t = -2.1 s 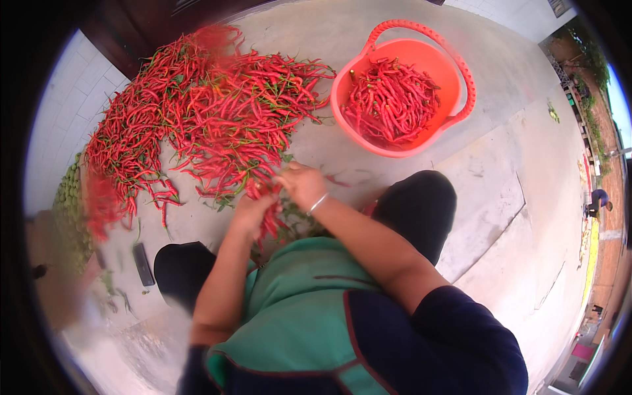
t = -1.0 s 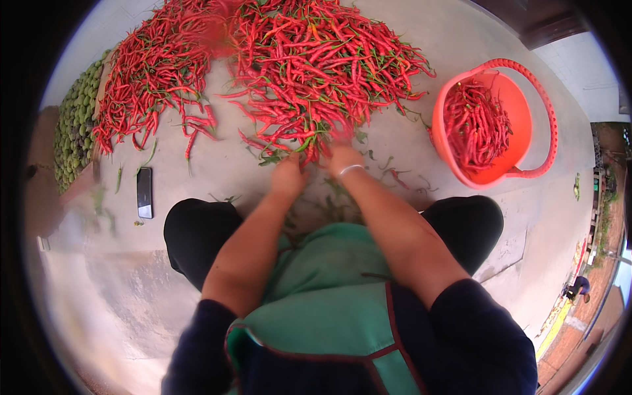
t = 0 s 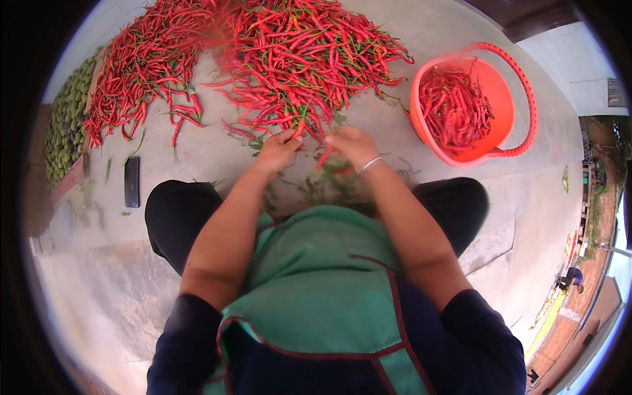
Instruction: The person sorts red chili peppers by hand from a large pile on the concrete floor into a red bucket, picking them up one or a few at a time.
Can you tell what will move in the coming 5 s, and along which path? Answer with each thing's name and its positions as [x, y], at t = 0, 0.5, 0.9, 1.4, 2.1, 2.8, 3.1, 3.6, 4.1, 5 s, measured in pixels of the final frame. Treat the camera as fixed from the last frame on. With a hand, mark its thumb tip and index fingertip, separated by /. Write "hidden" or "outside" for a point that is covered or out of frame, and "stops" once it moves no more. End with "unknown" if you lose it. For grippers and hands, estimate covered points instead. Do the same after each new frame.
bunch of red chili peppers: [298, 132] [312, 149] [310, 145] [292, 141] [304, 172] [280, 140] [275, 135] [300, 127] [246, 137] [226, 139]
left hand: [301, 136]/[306, 137] [323, 159]/[320, 158] [322, 149]/[323, 151] [302, 143]/[301, 149] [315, 164]/[313, 171] [286, 143]/[284, 139] [283, 136]/[281, 133] [309, 126]/[308, 119] [256, 130]/[256, 133] [231, 129]/[234, 133]
right hand: [328, 137]/[327, 135] [332, 135]/[333, 138] [326, 135]/[326, 137] [318, 151]/[322, 145] [329, 154]/[332, 150] [308, 156]/[313, 148] [313, 164]/[311, 160] [313, 113]/[311, 114] [289, 136]/[294, 131] [222, 96]/[223, 91]

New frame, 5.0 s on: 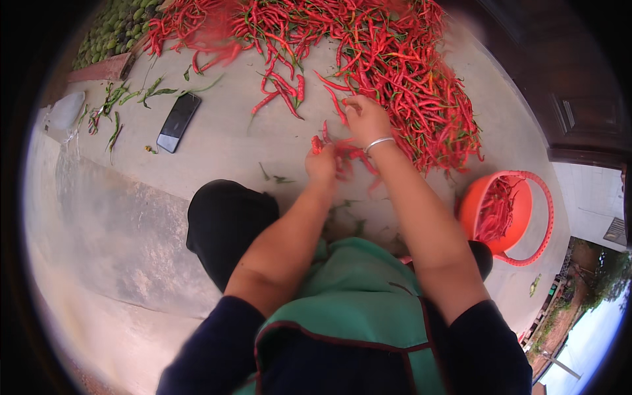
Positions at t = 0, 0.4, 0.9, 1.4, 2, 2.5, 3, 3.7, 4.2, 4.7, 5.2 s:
bunch of red chili peppers: [321, 147] [329, 154] [392, 196] [394, 216] [370, 179] [480, 194] hidden hidden hidden hidden hidden
bunch of red chili peppers: hidden hidden hidden hidden hidden hidden hidden [385, 188] [394, 207] [392, 217] [386, 221]
left hand: [333, 143]/[333, 148] [338, 153]/[337, 157] [406, 183]/[401, 185] [407, 193]/[408, 202] [375, 152]/[372, 156] [490, 181]/[481, 184] [365, 174]/[360, 171] [385, 188]/[387, 187] [401, 210]/[401, 208] [401, 216]/[402, 216] [394, 218]/[394, 222]
right hand: [348, 109]/[349, 103] [359, 162]/[363, 153] [414, 176]/[402, 180] [407, 190]/[401, 192] [386, 215]/[388, 223] [406, 220]/[404, 218] [388, 184]/[399, 175] [384, 203]/[382, 202] [389, 214]/[390, 210] [414, 205]/[412, 207] [412, 204]/[409, 203]

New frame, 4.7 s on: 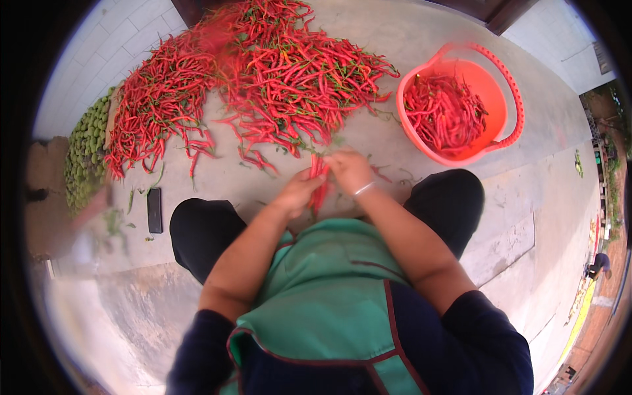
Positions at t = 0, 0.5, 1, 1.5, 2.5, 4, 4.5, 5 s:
bunch of red chili peppers: hidden hidden hidden hidden hidden [291, 128] [302, 137] [305, 142]
left hand: [323, 174]/[330, 174] [322, 180]/[328, 183] [331, 184]/[332, 190] [312, 121]/[306, 118] [263, 83]/[277, 88] [313, 117]/[320, 109] [319, 119]/[325, 120] [320, 127]/[323, 138]
right hand: [326, 157]/[333, 160] [326, 157]/[329, 159] [348, 159]/[350, 162] [347, 156]/[348, 142] [319, 93]/[324, 87] [337, 90]/[329, 93] [319, 95]/[321, 99] [310, 109]/[314, 107]

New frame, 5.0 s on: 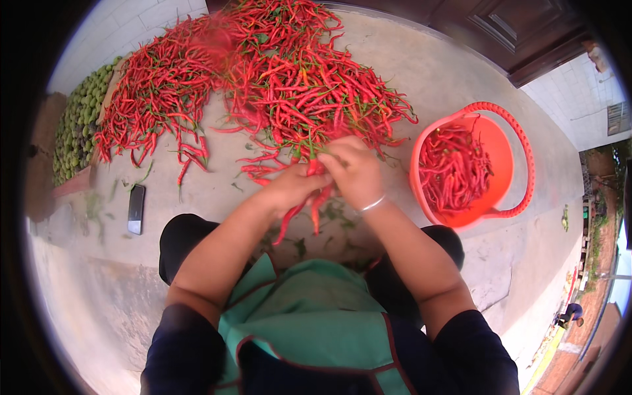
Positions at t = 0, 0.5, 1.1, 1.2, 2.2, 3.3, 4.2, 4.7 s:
bunch of red chili peppers: [309, 190] [309, 203] [310, 177] [311, 176] hidden hidden hidden hidden
bunch of red chili peppers: hidden hidden hidden hidden hidden [273, 187] [273, 186] [270, 174]
left hand: [329, 177]/[329, 189] [334, 193]/[334, 198] [328, 168]/[331, 161] [331, 168]/[332, 162] [482, 141]/[470, 136] [256, 204]/[249, 199] [266, 191]/[267, 187] [258, 177]/[258, 168]
right hand: [323, 156]/[327, 154] [327, 154]/[333, 146] [357, 145]/[350, 143] [356, 148]/[351, 146] [384, 238]/[382, 229] [426, 199]/[428, 205] [358, 220]/[362, 216] [350, 220]/[354, 214]

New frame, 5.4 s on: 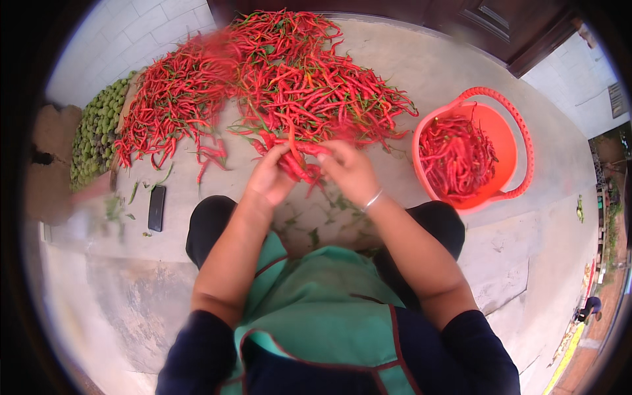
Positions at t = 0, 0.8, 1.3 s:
bunch of red chili peppers: [295, 161] [323, 158] [320, 169]
left hand: [287, 140]/[299, 140] [331, 156]/[332, 153] [334, 166]/[337, 161]
right hand: [321, 158]/[323, 147] [340, 159]/[337, 140] [343, 149]/[344, 148]

